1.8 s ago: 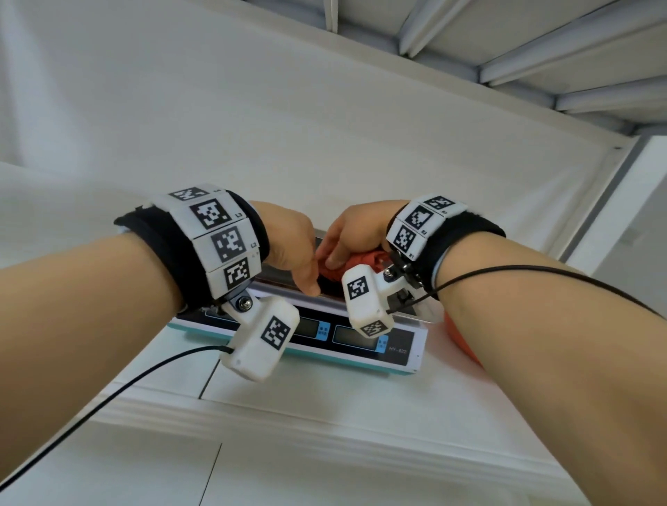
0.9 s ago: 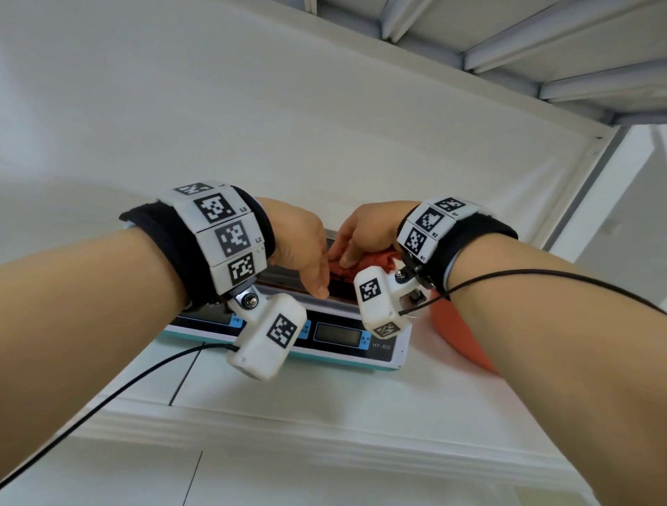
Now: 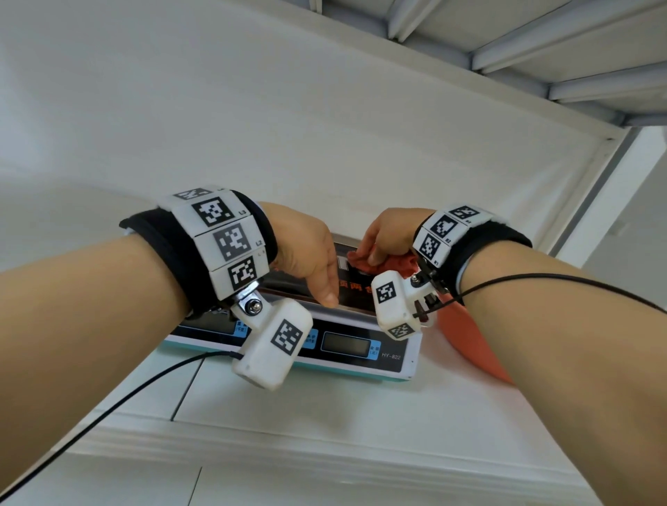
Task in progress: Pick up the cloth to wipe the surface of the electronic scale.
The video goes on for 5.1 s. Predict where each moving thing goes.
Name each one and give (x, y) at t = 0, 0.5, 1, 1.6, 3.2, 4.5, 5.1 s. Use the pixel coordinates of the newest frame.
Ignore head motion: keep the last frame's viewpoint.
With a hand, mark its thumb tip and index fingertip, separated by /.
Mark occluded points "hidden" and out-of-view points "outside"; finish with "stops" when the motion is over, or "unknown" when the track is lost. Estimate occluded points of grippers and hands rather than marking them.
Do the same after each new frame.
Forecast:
red cloth: (388, 264) (397, 262) (395, 258) (406, 275) (407, 288) (386, 278) (385, 287)
right hand: (373, 260)/(360, 258) (382, 258)/(369, 256) (379, 256)/(364, 253) (393, 283)/(381, 277) (391, 292)/(389, 293) (373, 269)/(365, 266) (367, 288)/(362, 286)

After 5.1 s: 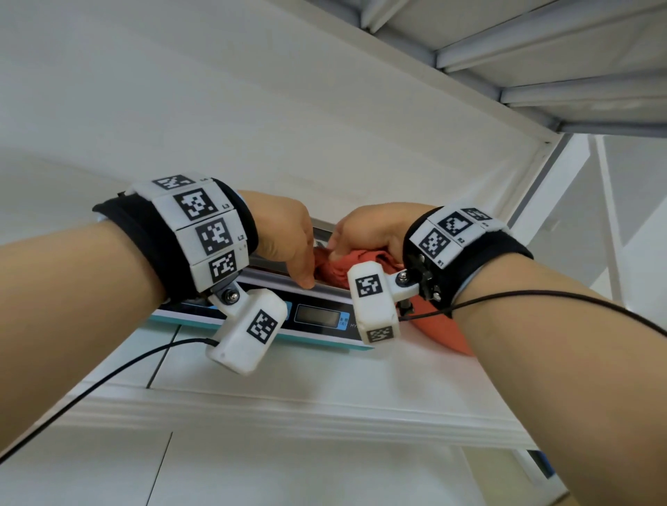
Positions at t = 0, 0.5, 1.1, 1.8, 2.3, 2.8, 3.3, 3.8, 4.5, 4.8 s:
red cloth: (354, 264) (343, 264) (334, 263) (346, 254) (326, 262) (354, 271) (378, 273) (335, 263) (345, 272) (353, 272)
left hand: (315, 288)/(310, 278) (302, 284)/(297, 272) (293, 280)/(287, 271) (289, 281)/(282, 271) (289, 280)/(279, 269) (278, 280)/(273, 265) (279, 282)/(270, 269) (281, 278)/(271, 265) (269, 278)/(257, 264) (260, 277)/(250, 262)
right hand: (338, 265)/(333, 263) (327, 256)/(318, 261) (303, 257)/(310, 254) (326, 248)/(323, 246) (309, 256)/(300, 254) (327, 260)/(334, 260) (358, 261)/(363, 257) (324, 255)/(314, 256) (316, 267)/(330, 260) (320, 269)/(335, 258)

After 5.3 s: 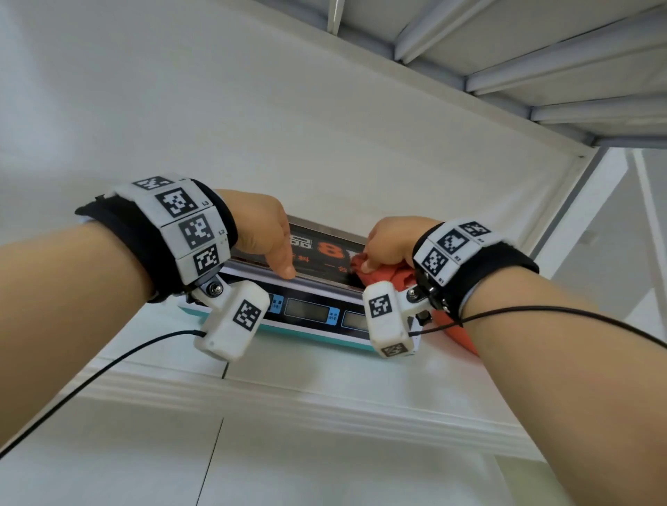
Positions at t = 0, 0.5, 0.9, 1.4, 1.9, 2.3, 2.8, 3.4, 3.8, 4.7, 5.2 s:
red cloth: (386, 274) (367, 266) (342, 262) (374, 259) (379, 270) (361, 260) (324, 265) (321, 264) (332, 257) (308, 247) (302, 239)
left hand: (294, 277)/(286, 268) (291, 275)/(283, 265) (292, 276)/(283, 265) (291, 276)/(282, 265) (290, 278)/(282, 267) (289, 276)/(281, 265) (288, 275)/(278, 262) (268, 271)/(245, 218) (257, 271)/(234, 218) (241, 265)/(221, 224) (243, 265)/(216, 218)
right hand: (359, 264)/(369, 268) (351, 252)/(342, 249) (316, 253)/(313, 248) (350, 256)/(348, 251) (346, 279)/(343, 268) (344, 258)/(340, 256) (297, 255)/(295, 248) (300, 251)/(299, 247) (317, 244)/(310, 247) (287, 234)/(287, 237) (288, 241)/(283, 238)

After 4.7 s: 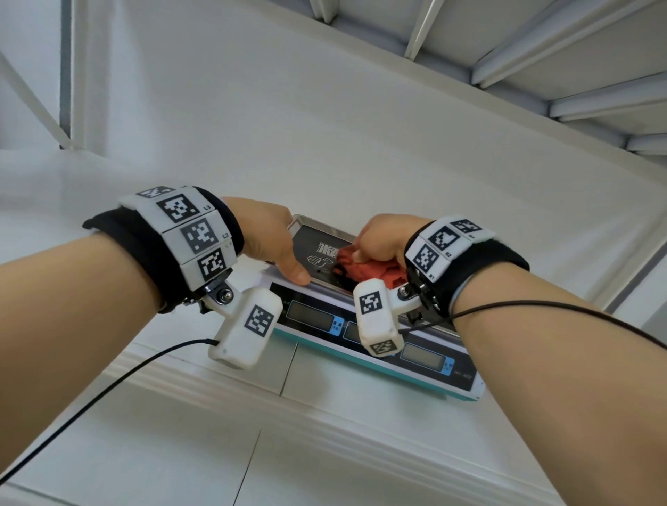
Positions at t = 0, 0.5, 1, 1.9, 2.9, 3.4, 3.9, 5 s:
red cloth: (371, 270) (366, 262) (357, 259) (334, 256) (356, 257) (367, 270) (375, 275) (375, 279)
left hand: (308, 283)/(290, 239) (310, 284)/(286, 233) (302, 282)/(279, 225) (276, 279)/(275, 225) (285, 281)/(285, 223) (313, 292)/(314, 250) (315, 287)/(313, 242) (318, 293)/(322, 255)
right hand: (351, 255)/(351, 258) (352, 263)/(346, 259) (348, 261)/(332, 255) (327, 256)/(302, 258) (345, 254)/(322, 254) (352, 264)/(326, 263) (368, 271)/(341, 268) (380, 277)/(347, 269)

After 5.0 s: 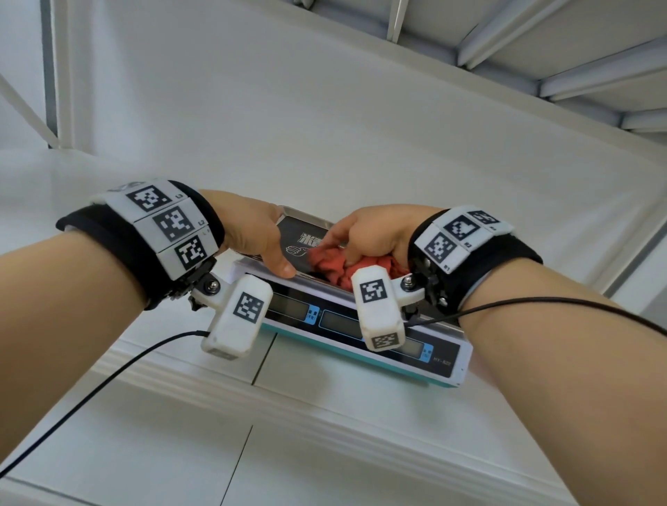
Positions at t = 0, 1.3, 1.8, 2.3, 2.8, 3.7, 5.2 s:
red cloth: (352, 267) (313, 252) (312, 256) (351, 266) (389, 273) (421, 287) (399, 264)
left hand: (289, 282)/(297, 244) (267, 274)/(271, 228) (267, 278)/(277, 234) (309, 285)/(312, 224) (329, 293)/(333, 248) (334, 295)/(346, 250) (328, 278)/(334, 230)
right hand: (358, 265)/(324, 258) (291, 237)/(276, 228) (295, 246)/(258, 243) (343, 261)/(317, 271) (375, 265)/(351, 270) (424, 291)/(400, 287) (407, 264)/(385, 258)

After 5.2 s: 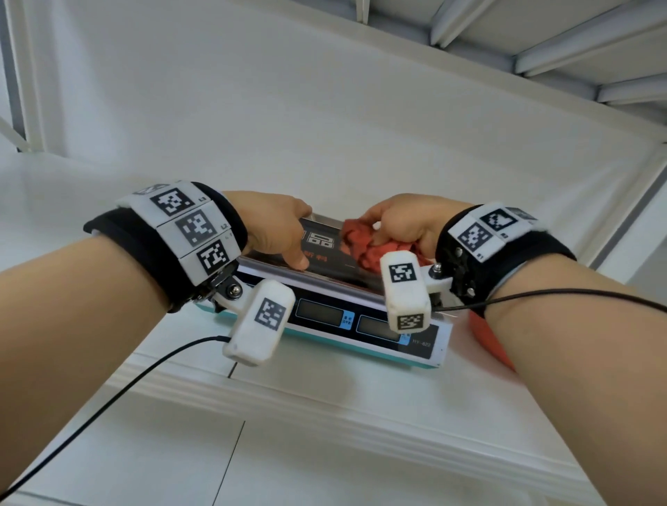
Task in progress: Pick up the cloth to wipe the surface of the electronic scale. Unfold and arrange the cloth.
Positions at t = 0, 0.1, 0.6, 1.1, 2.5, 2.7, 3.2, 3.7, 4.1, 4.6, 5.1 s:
red cloth: (375, 249) (402, 258) (427, 268) (379, 270) (359, 228) (361, 217) (343, 215) (354, 204) (351, 205) (335, 199) (335, 217)
left hand: (302, 266)/(308, 218) (303, 264)/(306, 212) (318, 285)/(325, 230) (326, 295)/(326, 228) (316, 239)/(310, 210) (338, 223)/(327, 216) (307, 188)/(308, 189) (297, 173)/(301, 177) (327, 150)/(334, 171) (309, 184)/(327, 166) (272, 202)/(277, 201)
right hand: (384, 249)/(361, 243) (395, 257)/(381, 257) (406, 259)/(400, 259) (381, 278)/(358, 277) (353, 217)/(348, 203) (347, 204)/(350, 197) (349, 211)/(345, 210) (354, 165)/(356, 184) (330, 162)/(333, 183) (312, 196)/(311, 187) (314, 213)/(320, 206)

